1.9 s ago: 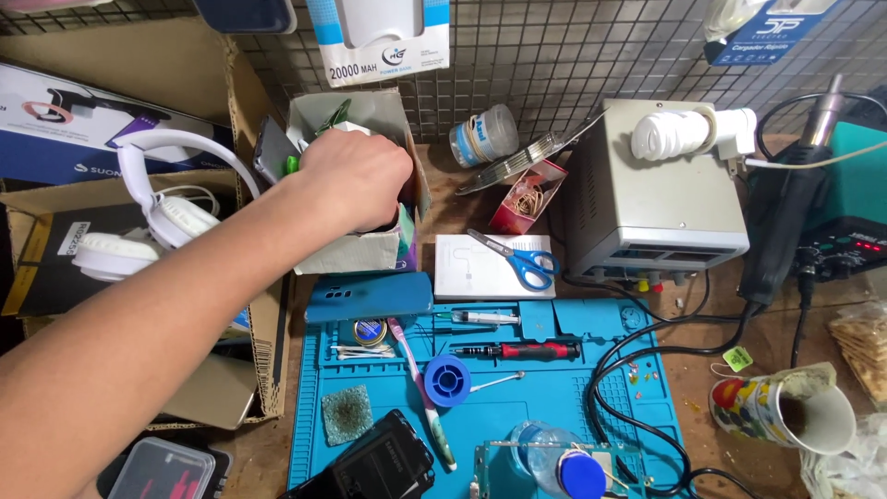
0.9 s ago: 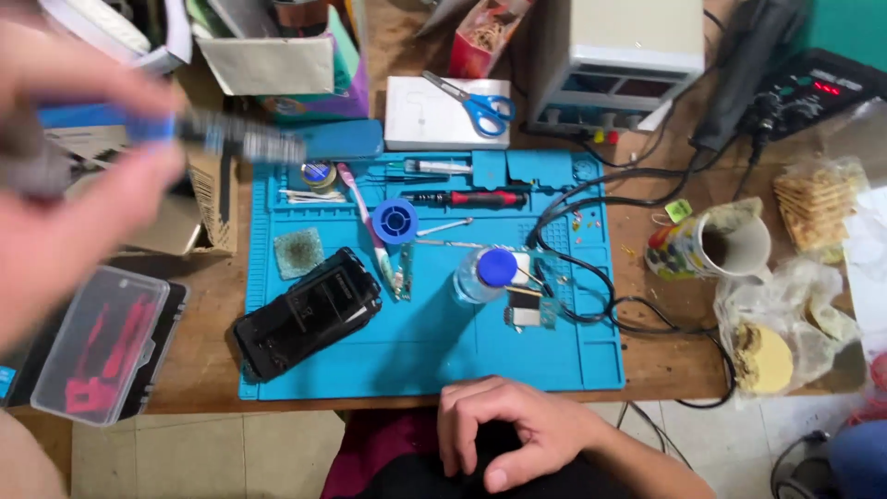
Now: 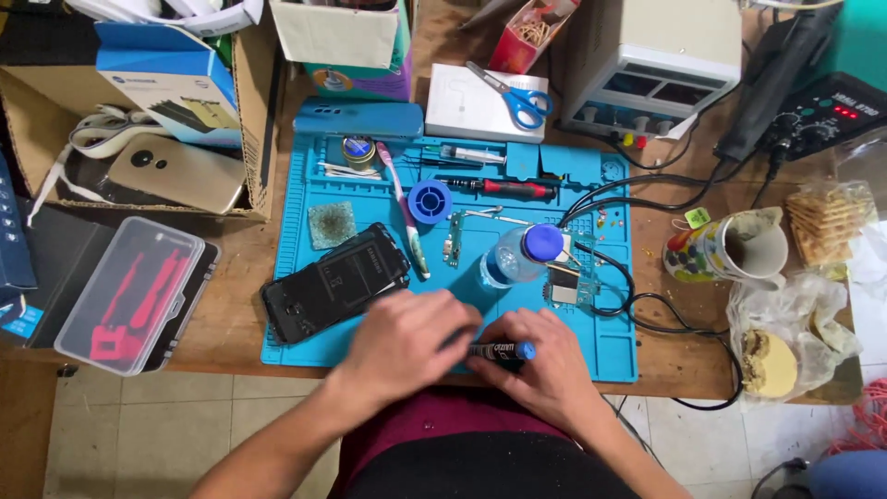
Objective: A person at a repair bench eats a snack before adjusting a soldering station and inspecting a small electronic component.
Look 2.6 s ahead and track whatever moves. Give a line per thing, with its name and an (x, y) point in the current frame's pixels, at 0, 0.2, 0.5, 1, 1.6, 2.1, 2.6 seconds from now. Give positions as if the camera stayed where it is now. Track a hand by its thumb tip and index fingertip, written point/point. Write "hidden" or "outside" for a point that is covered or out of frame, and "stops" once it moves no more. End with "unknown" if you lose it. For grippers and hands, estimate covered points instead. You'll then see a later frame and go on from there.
blue smartphone: (358, 118) (358, 118) (358, 118) (374, 121) (372, 117) (370, 99) (371, 88)
left hand: (470, 328)/(467, 321) (364, 215)/(381, 202) (353, 129)/(350, 105) (369, 142)/(364, 113) (373, 124)/(371, 106) (375, 76)/(368, 68) (360, 59)/(360, 58)

